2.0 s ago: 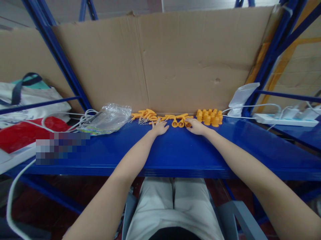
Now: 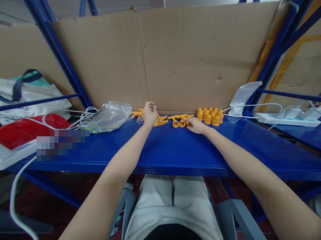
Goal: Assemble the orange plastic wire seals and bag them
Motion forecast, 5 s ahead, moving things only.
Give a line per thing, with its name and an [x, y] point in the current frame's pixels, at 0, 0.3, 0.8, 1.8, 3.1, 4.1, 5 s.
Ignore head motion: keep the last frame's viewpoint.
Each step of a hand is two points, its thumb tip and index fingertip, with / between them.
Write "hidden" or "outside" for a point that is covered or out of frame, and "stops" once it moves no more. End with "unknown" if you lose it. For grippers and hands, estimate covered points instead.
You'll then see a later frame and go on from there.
left hand: [154, 107]/[155, 105] [157, 109]/[157, 108] [162, 115]/[160, 119] [165, 122]/[160, 124] [162, 121]/[161, 123] stops
right hand: [187, 126]/[182, 120] [187, 126]/[182, 120] [187, 126]/[183, 120] [187, 126]/[182, 120] [195, 116]/[193, 110] [195, 122]/[196, 114] [199, 120]/[204, 112]

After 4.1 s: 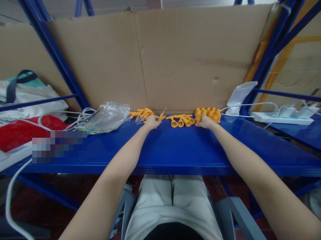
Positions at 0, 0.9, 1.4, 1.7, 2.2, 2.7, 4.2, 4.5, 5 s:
orange T-handle with metal spiral: [161, 117] [162, 118] [162, 117] [165, 118] [169, 119] stops
orange plastic sleeve: hidden [204, 116] [203, 114] [195, 115] [186, 118] [185, 119] [183, 118] stops
left hand: [161, 121]/[160, 124] [161, 121]/[161, 122] [161, 121]/[160, 121] [163, 120]/[163, 119] [166, 122]/[167, 121] [166, 123]/[167, 122] [167, 121]/[168, 117] stops
right hand: [193, 121]/[195, 114] [197, 119]/[202, 112] [198, 117]/[200, 115] [190, 113]/[192, 112] [184, 119]/[186, 116] [185, 120]/[186, 117] [182, 119]/[184, 116] [182, 120]/[184, 116] [183, 122]/[183, 119]

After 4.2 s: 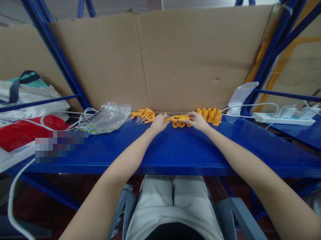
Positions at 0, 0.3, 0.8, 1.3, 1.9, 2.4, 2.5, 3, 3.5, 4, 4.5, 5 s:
right hand: [183, 119]/[185, 116] [182, 121]/[184, 116] [184, 123]/[184, 119] [185, 123]/[183, 117] [183, 123]/[186, 123] [183, 123]/[187, 118] [184, 123]/[188, 118] [184, 121]/[187, 117] [183, 118]/[187, 118] [182, 120]/[185, 117] [185, 112]/[188, 124] [183, 117]/[188, 125]

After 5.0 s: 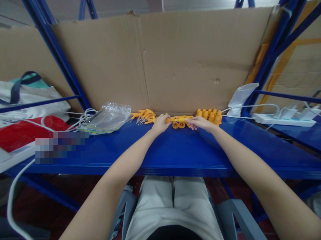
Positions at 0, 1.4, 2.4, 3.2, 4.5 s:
left hand: [169, 122]/[170, 119] [170, 122]/[171, 119] [178, 125]/[176, 122] stops
right hand: [183, 118]/[188, 126] [183, 118]/[187, 122] [189, 113]/[188, 117] [190, 112]/[189, 117] [189, 114]/[191, 120]

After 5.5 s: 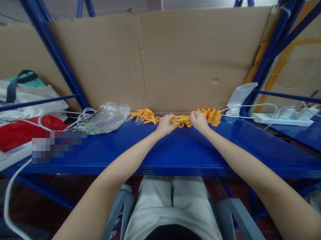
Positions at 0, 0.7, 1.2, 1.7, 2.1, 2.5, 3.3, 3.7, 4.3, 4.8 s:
orange T-handle with metal spiral: [174, 121] [174, 117] [179, 106] [179, 116] stops
orange plastic sleeve: [186, 119] [184, 118] [190, 111] [185, 120] [183, 121] stops
left hand: [177, 123]/[176, 120] [173, 121]/[174, 118] [170, 121]/[172, 107] [176, 130]/[178, 119] [175, 129]/[177, 118] [171, 121]/[170, 106] [177, 130]/[177, 121] [177, 129]/[178, 121] [177, 127]/[178, 120] [176, 126]/[176, 119]
right hand: [191, 112]/[192, 118] [185, 112]/[187, 119] [185, 113]/[187, 108] [185, 123]/[184, 118] [186, 121]/[183, 114] [201, 106]/[201, 95] [188, 126]/[186, 119] [188, 126]/[186, 121] [187, 125]/[188, 118] [186, 124]/[187, 117]

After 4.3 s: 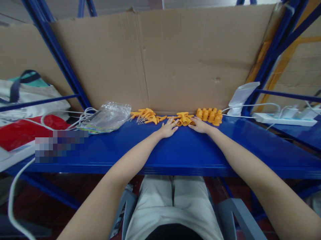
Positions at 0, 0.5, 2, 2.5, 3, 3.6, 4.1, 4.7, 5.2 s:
clear plastic bag with printed header: hidden hidden [111, 116] [110, 116] [111, 115] [158, 101] [161, 119] [163, 125] [164, 125]

